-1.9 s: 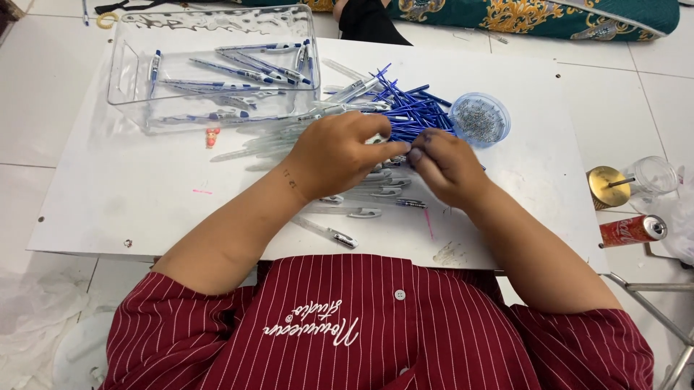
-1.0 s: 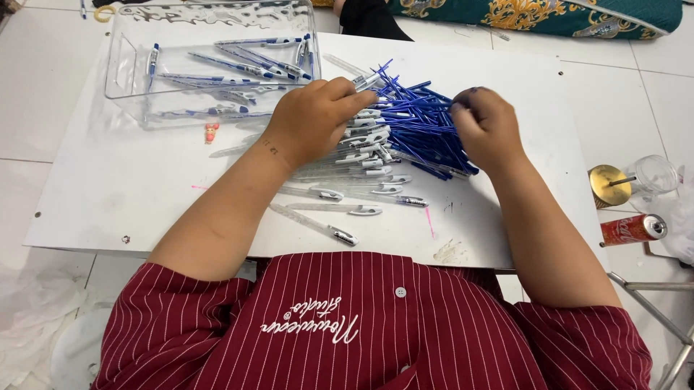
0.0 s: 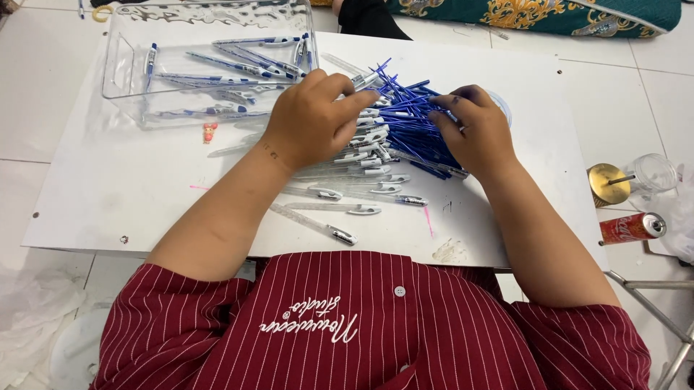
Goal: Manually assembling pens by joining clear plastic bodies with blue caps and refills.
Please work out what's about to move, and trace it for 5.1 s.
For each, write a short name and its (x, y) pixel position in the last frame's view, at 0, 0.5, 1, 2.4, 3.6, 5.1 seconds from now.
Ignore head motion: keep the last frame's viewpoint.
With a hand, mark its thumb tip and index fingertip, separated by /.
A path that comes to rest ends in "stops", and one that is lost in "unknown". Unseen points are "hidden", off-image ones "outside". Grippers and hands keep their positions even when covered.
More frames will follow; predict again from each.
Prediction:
left hand: (352, 107)/(376, 94) (398, 133)/(398, 144) (362, 114)/(380, 115) (380, 112)/(345, 123) (356, 100)/(368, 100) (349, 98)/(366, 91)
right hand: (433, 115)/(431, 101) (425, 116)/(385, 139) (463, 90)/(459, 91) (418, 132)/(425, 116) (449, 111)/(444, 104) (463, 110)/(455, 114)

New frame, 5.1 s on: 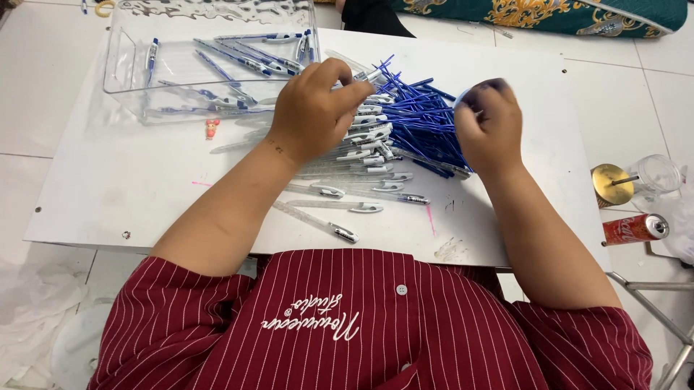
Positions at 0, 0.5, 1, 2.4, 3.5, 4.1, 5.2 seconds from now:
left hand: (353, 95)/(370, 88) (401, 128)/(403, 134) (409, 143)/(406, 147) (281, 45)/(250, 105) (292, 57)/(277, 51) (399, 140)/(401, 131) (390, 125)/(388, 119)
right hand: (467, 108)/(459, 112) (426, 123)/(404, 149) (424, 125)/(395, 146) (463, 91)/(488, 122) (433, 114)/(443, 88) (409, 142)/(406, 138) (438, 116)/(438, 122)

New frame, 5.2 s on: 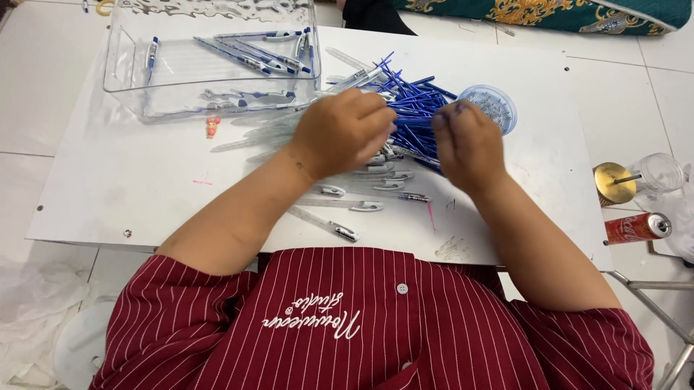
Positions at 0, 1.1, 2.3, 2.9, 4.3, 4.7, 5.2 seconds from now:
left hand: (391, 123)/(389, 118) (388, 110)/(388, 102) (398, 123)/(399, 129) (368, 110)/(371, 101) (330, 86)/(286, 81) (405, 149)/(392, 130) (406, 147)/(407, 136)
right hand: (439, 115)/(439, 120) (423, 116)/(424, 114) (408, 134)/(407, 127) (484, 96)/(483, 97) (459, 102)/(461, 99) (418, 143)/(425, 124) (419, 142)/(422, 148)

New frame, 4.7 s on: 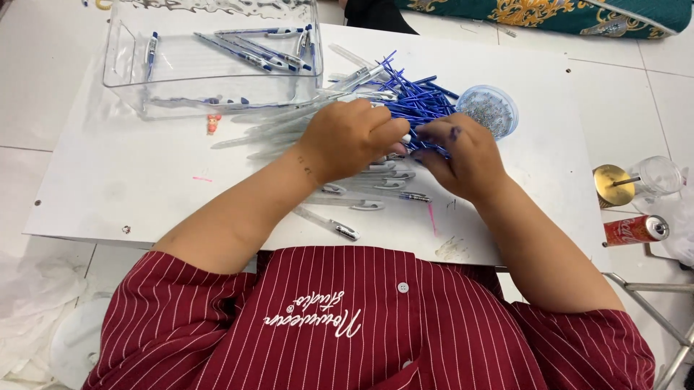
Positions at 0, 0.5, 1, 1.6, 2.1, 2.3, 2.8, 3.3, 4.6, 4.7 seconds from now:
clear pen with white clip: (401, 138) (406, 142) hidden hidden hidden hidden (366, 75) (369, 82) hidden hidden
dark blue pen tube: hidden (419, 142) (439, 109) hidden hidden hidden hidden hidden hidden hidden
left hand: (409, 148)/(396, 129) (409, 146)/(411, 135) (396, 115)/(418, 103) (394, 115)/(404, 109) (393, 110)/(404, 102) (390, 106)/(399, 102) (386, 103)/(411, 82) (411, 121)/(415, 134) (286, 53)/(255, 106) (287, 51)/(258, 110)
right hand: (422, 142)/(429, 123) (423, 142)/(425, 147) (471, 104)/(457, 114) (421, 123)/(423, 108) (477, 105)/(471, 112) (481, 106)/(476, 113) (440, 117)/(442, 111) (436, 116)/(427, 153) (470, 88)/(494, 122) (472, 85)/(494, 124)

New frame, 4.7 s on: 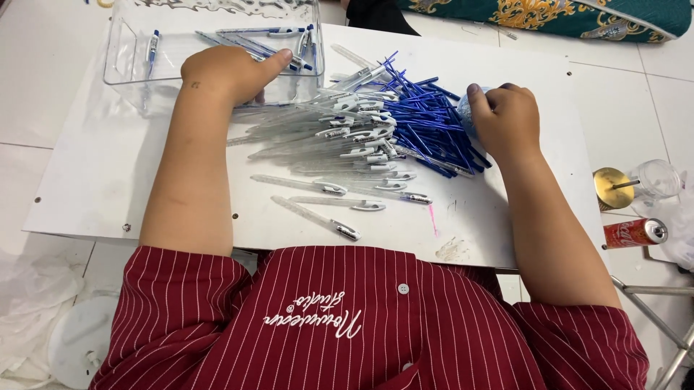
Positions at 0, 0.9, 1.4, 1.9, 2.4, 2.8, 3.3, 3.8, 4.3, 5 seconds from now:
clear pen with white clip: hidden (174, 94) (324, 100) (336, 97) (375, 118) (402, 132) (385, 104) (369, 75) (364, 97) (359, 68)
dark blue pen tube: hidden hidden hidden hidden hidden (434, 135) (461, 120) (482, 109) (481, 107) hidden
left hand: (289, 50)/(259, 109) (279, 26)/(261, 57) (412, 204)/(445, 114) (416, 219)/(441, 108) (432, 196)/(444, 120) (394, 134)/(414, 119) (376, 112)/(414, 102) (348, 97)/(392, 81) (387, 109)/(413, 124) (338, 89)/(387, 87)
right hand: (474, 87)/(495, 125) (472, 91)/(489, 127) (391, 192)/(389, 164) (384, 184)/(391, 154) (413, 153)/(415, 147) (431, 134)/(430, 132) (502, 96)/(488, 109) (496, 91)/(503, 104) (424, 129)/(407, 126) (471, 97)/(467, 98)

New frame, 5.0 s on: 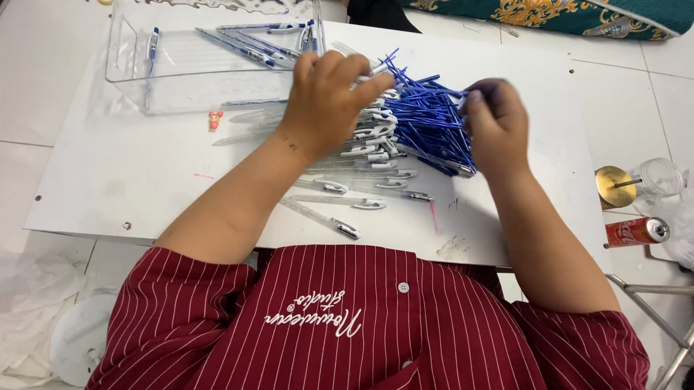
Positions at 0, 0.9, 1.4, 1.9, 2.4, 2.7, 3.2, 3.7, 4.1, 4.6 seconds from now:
clear pen with white clip: (360, 65) (361, 63) (360, 60) (371, 76) (378, 97) (369, 83) hidden hidden hidden hidden
dark blue pen tube: hidden (479, 105) (491, 88) hidden hidden hidden hidden hidden hidden hidden
left hand: (339, 86)/(389, 85) (322, 81)/(370, 71) (333, 81)/(372, 72) (352, 89)/(393, 86) (395, 106)/(415, 118) (403, 111)/(412, 123) (383, 113)/(406, 93) (284, 41)/(251, 89) (285, 42)/(248, 100) (284, 50)/(243, 108)
right hand: (474, 95)/(469, 96) (492, 105)/(487, 99) (499, 92)/(497, 89) (421, 118)/(421, 105) (415, 135)/(420, 145) (408, 133)/(405, 133) (491, 103)/(489, 99) (495, 94)/(504, 100) (489, 97)/(499, 117) (481, 101)/(499, 126)

